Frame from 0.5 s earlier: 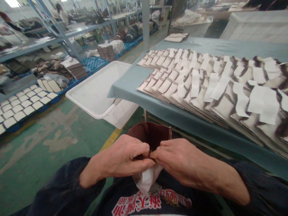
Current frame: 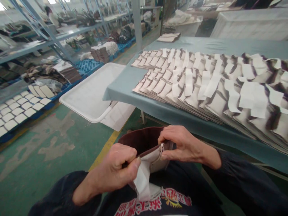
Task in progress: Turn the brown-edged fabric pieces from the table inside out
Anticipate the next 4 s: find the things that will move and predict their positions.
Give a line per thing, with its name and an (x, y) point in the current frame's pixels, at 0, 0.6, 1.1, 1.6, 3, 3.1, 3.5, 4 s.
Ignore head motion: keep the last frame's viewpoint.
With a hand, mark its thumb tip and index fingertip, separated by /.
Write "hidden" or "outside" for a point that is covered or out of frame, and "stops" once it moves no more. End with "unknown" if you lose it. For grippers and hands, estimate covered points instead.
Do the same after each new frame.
brown-edged beige fabric piece: (151, 157) (151, 173) (153, 171) (154, 167) (152, 167) (152, 166) (150, 155) (154, 156)
left hand: (137, 158)/(123, 170) (140, 167)/(138, 146) (146, 147)/(145, 148) (143, 140)/(145, 145) (148, 143)/(144, 146) (148, 141)/(144, 146) stops
right hand: (159, 157)/(161, 147) (153, 162)/(162, 154) (148, 144)/(154, 149) (150, 141)/(154, 146) (151, 140)/(154, 147) (151, 139)/(154, 146) (153, 139)/(155, 145) (151, 136)/(154, 141)

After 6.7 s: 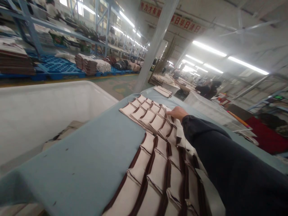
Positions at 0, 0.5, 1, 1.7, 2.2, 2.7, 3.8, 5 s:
right hand: (166, 113)/(170, 116) (170, 107)/(174, 112) unknown

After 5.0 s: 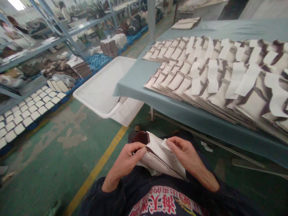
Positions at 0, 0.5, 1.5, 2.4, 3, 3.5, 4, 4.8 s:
brown-edged beige fabric piece: (158, 156) (159, 154) (160, 155) (159, 157) (157, 157) (161, 157) (165, 157) (166, 158)
white fabric strip: (171, 151) (165, 146) (168, 151) (166, 152) (166, 151) (167, 153) (172, 162) (175, 160)
left hand: (146, 149)/(148, 155) (158, 141)/(158, 151) (161, 143)/(158, 152) (160, 143)/(157, 153) (159, 144)/(160, 149) (160, 148)/(161, 149) (160, 148)/(162, 151) (162, 139)/(171, 141)
right hand: (164, 142)/(165, 148) (165, 142)/(165, 148) (162, 143)/(166, 147) (161, 143)/(166, 148) (162, 144)/(164, 148) (161, 144)/(165, 148) (163, 143)/(165, 149) (177, 134)/(174, 131)

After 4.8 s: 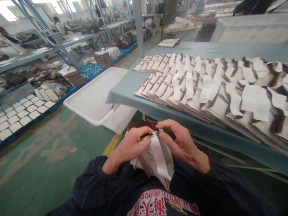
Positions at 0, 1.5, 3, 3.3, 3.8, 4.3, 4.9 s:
brown-edged beige fabric piece: (152, 156) (170, 167) (169, 168) (168, 169) (167, 171) (171, 172) (167, 168)
white fabric strip: (160, 157) (165, 168) (162, 171) (162, 175) (160, 175) (163, 179) (159, 173)
left hand: (148, 139)/(156, 141) (151, 146)/(158, 150) (157, 148)/(151, 157) (155, 152)/(144, 160) (152, 153)/(154, 156) (158, 159)/(148, 167) (152, 144)/(142, 156)
right hand: (160, 133)/(158, 131) (158, 148)/(164, 147) (160, 143)/(170, 155) (160, 147)/(165, 153) (162, 151)/(162, 156) (161, 153)/(165, 156) (155, 144)/(161, 149)

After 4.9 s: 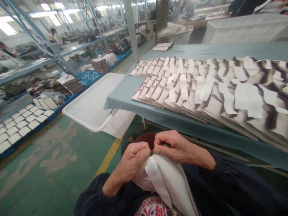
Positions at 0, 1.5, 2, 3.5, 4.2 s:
brown-edged beige fabric piece: (164, 173) (158, 165) (158, 170) (157, 173) (157, 173)
left hand: (148, 150)/(140, 161) (141, 145)/(147, 147) (146, 145)/(146, 152) (154, 150)/(147, 154) (149, 153)/(149, 154)
right hand: (152, 149)/(159, 153) (147, 146)/(153, 145) (147, 148)/(155, 149) (150, 150)/(155, 150) (151, 152)/(154, 152)

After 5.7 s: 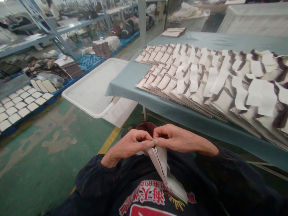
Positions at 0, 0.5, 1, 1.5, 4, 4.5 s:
brown-edged beige fabric piece: (160, 161) (156, 151) (155, 155) (155, 149) hidden hidden
left hand: (157, 144)/(151, 148) (150, 133)/(144, 143) (152, 136)/(146, 147) (151, 133)/(146, 144) unknown
right hand: (152, 142)/(159, 146) (159, 133)/(159, 132) (155, 140)/(154, 145) (159, 137)/(161, 140) (185, 64)/(189, 75) (177, 67)/(178, 72)

